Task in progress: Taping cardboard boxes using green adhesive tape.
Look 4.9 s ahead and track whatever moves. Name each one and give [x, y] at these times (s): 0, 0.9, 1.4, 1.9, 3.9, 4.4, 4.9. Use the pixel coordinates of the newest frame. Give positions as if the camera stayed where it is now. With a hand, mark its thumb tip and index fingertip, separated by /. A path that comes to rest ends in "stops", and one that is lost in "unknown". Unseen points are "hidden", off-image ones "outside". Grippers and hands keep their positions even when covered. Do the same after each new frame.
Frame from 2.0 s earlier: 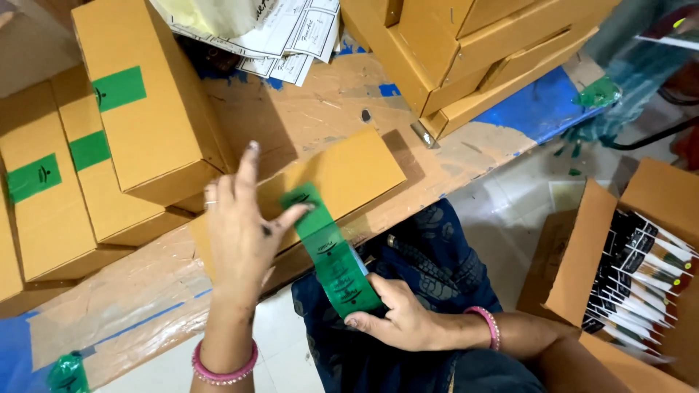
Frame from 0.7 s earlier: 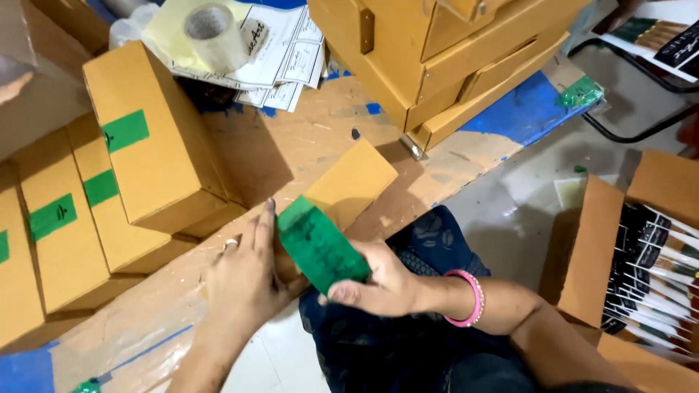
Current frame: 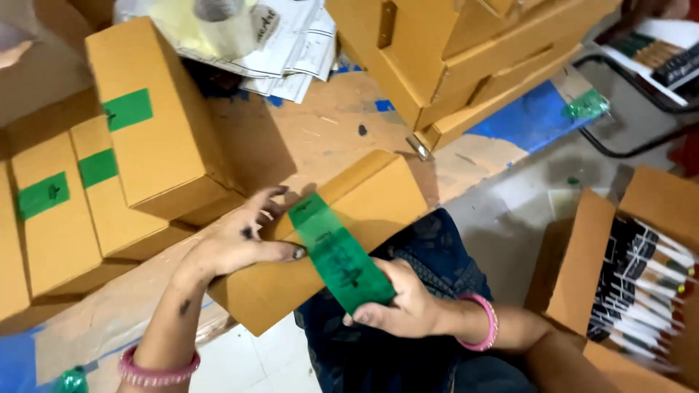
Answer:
long brown cardboard box: [319, 240] [325, 214] [308, 197] [291, 203] [350, 196] [350, 196] [322, 215]
green adhesive tape roll: [359, 282] [372, 289] [361, 270] [340, 269] hidden hidden hidden
small metal cutter blade: [418, 147] [418, 147] [418, 147] [417, 135] hidden hidden [385, 152]
left hand: [295, 256]/[282, 197] [324, 281]/[314, 194] [312, 260]/[336, 228] [291, 285]/[276, 268] unknown
right hand: [357, 308]/[347, 284] [378, 298]/[371, 293] [409, 198]/[426, 154] [396, 172]/[401, 165] [403, 163]/[397, 141] [389, 158]/[387, 154] [392, 156]/[392, 154]

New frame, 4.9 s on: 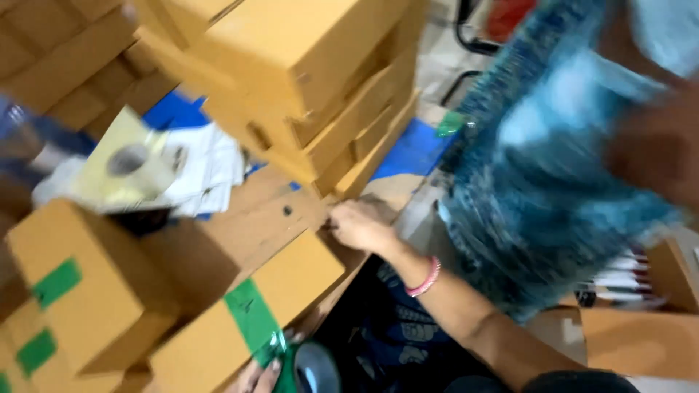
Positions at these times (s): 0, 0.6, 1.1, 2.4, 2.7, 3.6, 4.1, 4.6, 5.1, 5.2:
long brown cardboard box: [281, 305] [257, 336] [248, 340] [252, 335] [256, 335] [297, 341] [335, 353] outside outside outside
small metal cutter blade: [328, 225] [245, 340] [252, 331] [247, 333] [239, 318] [312, 240] stops
right hand: [336, 226]/[336, 224] [269, 327]/[256, 321] [272, 322]/[258, 316] [270, 326]/[252, 323] [255, 313]/[241, 302] [368, 274]/[358, 246] [377, 391]/[356, 347] outside outside outside

